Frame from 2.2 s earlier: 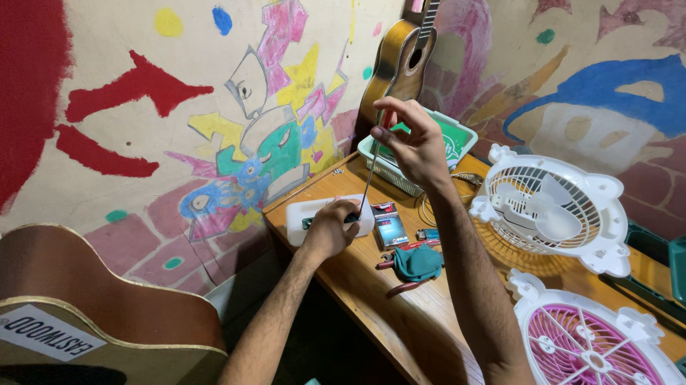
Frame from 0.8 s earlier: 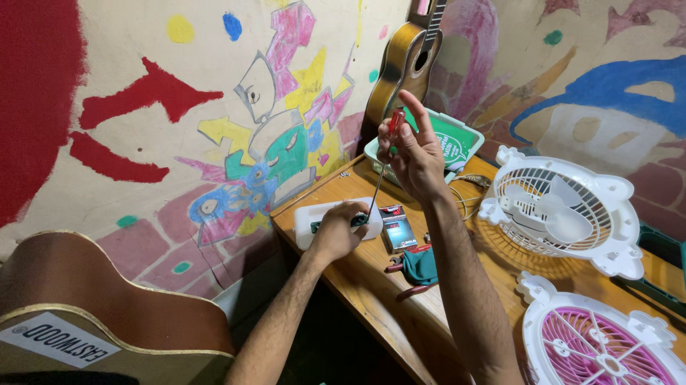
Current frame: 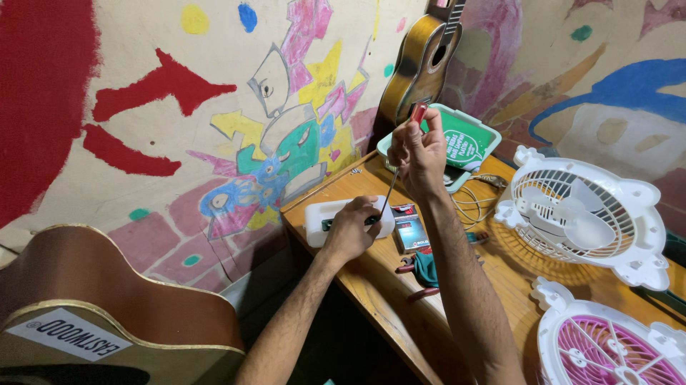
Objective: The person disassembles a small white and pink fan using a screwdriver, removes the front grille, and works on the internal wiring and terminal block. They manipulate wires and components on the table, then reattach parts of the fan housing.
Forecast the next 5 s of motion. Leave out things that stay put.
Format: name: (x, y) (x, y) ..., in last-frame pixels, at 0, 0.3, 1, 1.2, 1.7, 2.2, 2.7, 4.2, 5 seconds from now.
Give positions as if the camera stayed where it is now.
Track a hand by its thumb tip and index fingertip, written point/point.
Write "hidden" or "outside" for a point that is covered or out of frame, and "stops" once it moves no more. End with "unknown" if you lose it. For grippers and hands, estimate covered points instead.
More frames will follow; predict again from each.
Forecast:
long red-handled screwdriver: (400, 163) (398, 160) (399, 158) (398, 157) (398, 159) (401, 156) (408, 153) (395, 184) (398, 172)
left hand: (380, 225)/(376, 215) (378, 223)/(374, 216) (380, 222)/(377, 215) (380, 223)/(375, 216) (381, 224)/(379, 214) (374, 223)/(375, 213) (373, 219)/(372, 216) (364, 176)/(362, 173) (349, 172)/(351, 170)
right hand: (417, 122)/(413, 118) (429, 117)/(399, 120) (420, 126)/(410, 119) (415, 128)/(402, 128) (411, 129)/(407, 127) (428, 123)/(400, 133) (408, 153)/(402, 165) (393, 187)/(397, 185) (394, 177)/(402, 175)

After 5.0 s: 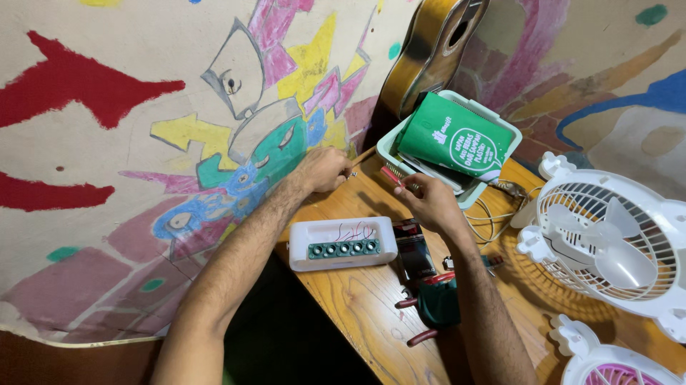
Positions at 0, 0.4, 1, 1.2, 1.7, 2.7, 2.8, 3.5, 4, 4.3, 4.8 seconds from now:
long red-handled screwdriver: (401, 184) (433, 187) (407, 215) (388, 213) (383, 209) (338, 205) (337, 206) (381, 184) (522, 223) (599, 278) outside
white plastic fan base with green circuit board: (343, 244) (343, 244) (345, 242) (349, 242) (352, 243) (351, 235) (352, 235) (354, 231) (401, 184) (470, 180) (573, 195)
left hand: (342, 178)/(345, 175) (353, 179)/(352, 171) (323, 276)/(319, 222) (328, 270)/(319, 225) (332, 269)/(329, 250) (337, 259)/(333, 249) (337, 260)/(332, 249) (345, 268)/(342, 241) (401, 231)/(401, 204) (469, 231)/(477, 206) (569, 252)/(600, 236)
right hand: (396, 191)/(406, 186) (422, 163)/(416, 159) (464, 157)/(455, 140) (454, 153)/(440, 131) (442, 145)/(430, 127) (361, 138)/(348, 129) (369, 133)/(349, 127) (397, 123)/(403, 104) (625, 206)/(622, 198) (684, 309)/(672, 297) outside

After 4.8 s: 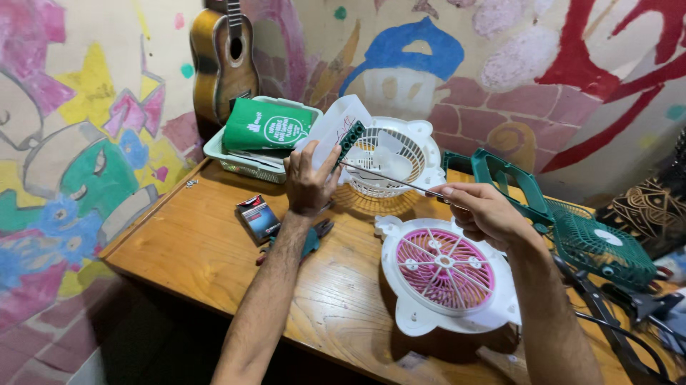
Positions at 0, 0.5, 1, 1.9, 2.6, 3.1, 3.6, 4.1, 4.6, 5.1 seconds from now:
long red-handled screwdriver: (407, 184) (414, 185) (409, 190) (409, 188) (412, 187) (412, 189) (415, 188) (422, 190) stops
white plastic fan base with green circuit board: (337, 136) (347, 141) (346, 144) (337, 138) (333, 130) (339, 141) (341, 143) (348, 147) (350, 147) (353, 149)
left hand: (338, 168)/(339, 147) (346, 170)/(350, 154) (344, 173)/(349, 156) (338, 168)/(343, 153) (340, 164)/(342, 151) (339, 171)/(344, 155) (344, 175)/(344, 158) (345, 178)/(348, 160) (349, 179)/(350, 162) (350, 181)/(354, 162)
right hand: (447, 190)/(431, 195) (452, 190)/(438, 195) (442, 211)/(436, 196) (436, 207)/(439, 201) (447, 195)/(445, 200) (435, 208)/(438, 197) (441, 199)/(444, 177) (444, 208)/(459, 193) (452, 202)/(459, 188) (454, 199)/(460, 180)

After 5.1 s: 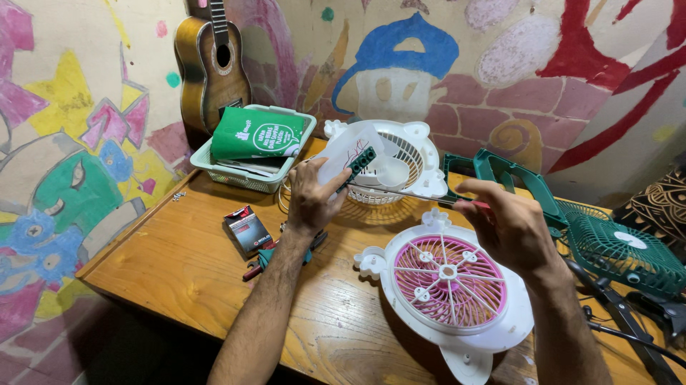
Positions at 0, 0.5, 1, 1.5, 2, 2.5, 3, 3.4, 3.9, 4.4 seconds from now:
right hand: (457, 209)/(463, 188) (453, 214)/(457, 204) (456, 217)/(465, 196) (458, 211)/(466, 189) (459, 211)/(466, 197) (462, 211)/(469, 191) (458, 206)/(472, 182) (465, 205)/(474, 199) (468, 201)/(477, 186) (470, 208)/(472, 201)

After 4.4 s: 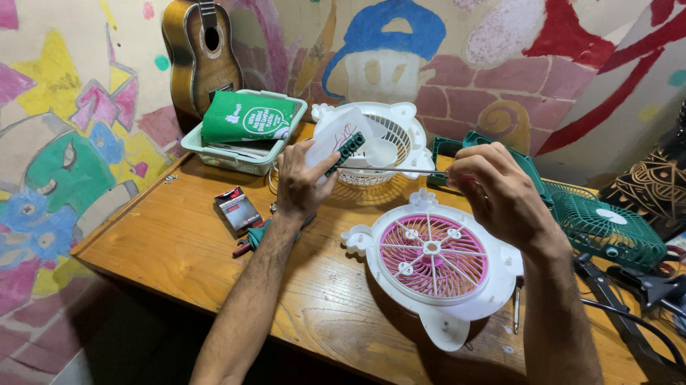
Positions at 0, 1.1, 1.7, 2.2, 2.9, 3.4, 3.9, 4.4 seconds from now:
long red-handled screwdriver: (413, 171) (489, 182) (400, 189) (389, 212) (386, 216) (393, 217) (388, 218) (350, 179)
white plastic fan base with green circuit board: (338, 141) (319, 197) (321, 223) (322, 221) (329, 219) (330, 218) (332, 219) (326, 217)
left hand: (337, 174)/(336, 155) (315, 224)/(306, 204) (316, 247)/(304, 216) (323, 241)/(302, 202) (327, 248)/(305, 208) (316, 243)/(303, 209) (305, 240)/(305, 208) (320, 242)/(303, 214)
right hand: (452, 179)/(454, 172) (501, 148)/(505, 132) (381, 205)/(392, 199) (324, 240)/(327, 233) (336, 246)/(329, 231) (332, 249)/(331, 237) (331, 251)/(333, 238) (344, 195)/(339, 175)

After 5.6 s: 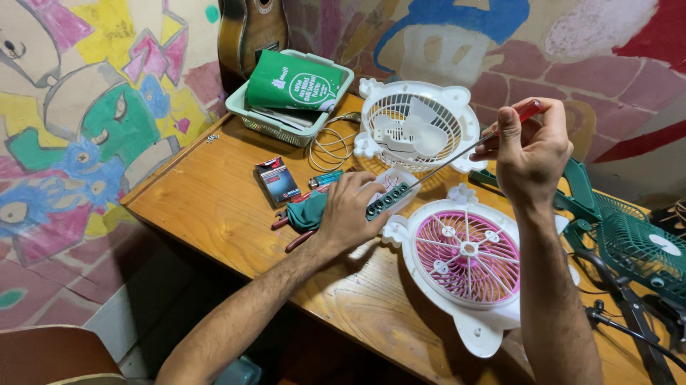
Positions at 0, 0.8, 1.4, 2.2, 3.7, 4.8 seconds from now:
long red-handled screwdriver: (472, 148) (505, 139) (657, 234) (657, 272) (652, 272) outside
white plastic fan base with green circuit board: (384, 196) (396, 189) (364, 192) stops
screwdriver with white, black and red handle: hidden hidden (538, 278) (538, 278) (538, 278) (635, 298)
left hand: (388, 216)/(382, 191) (414, 194)/(411, 187) (504, 212)/(512, 198) (550, 249)/(545, 229) (551, 253)/(552, 236) (667, 280)/(649, 250)
right hand: (505, 107)/(512, 110) (543, 108)/(543, 111) (587, 276)/(581, 267) (569, 293)/(577, 281) (552, 299)/(561, 283) (621, 293)/(619, 282)

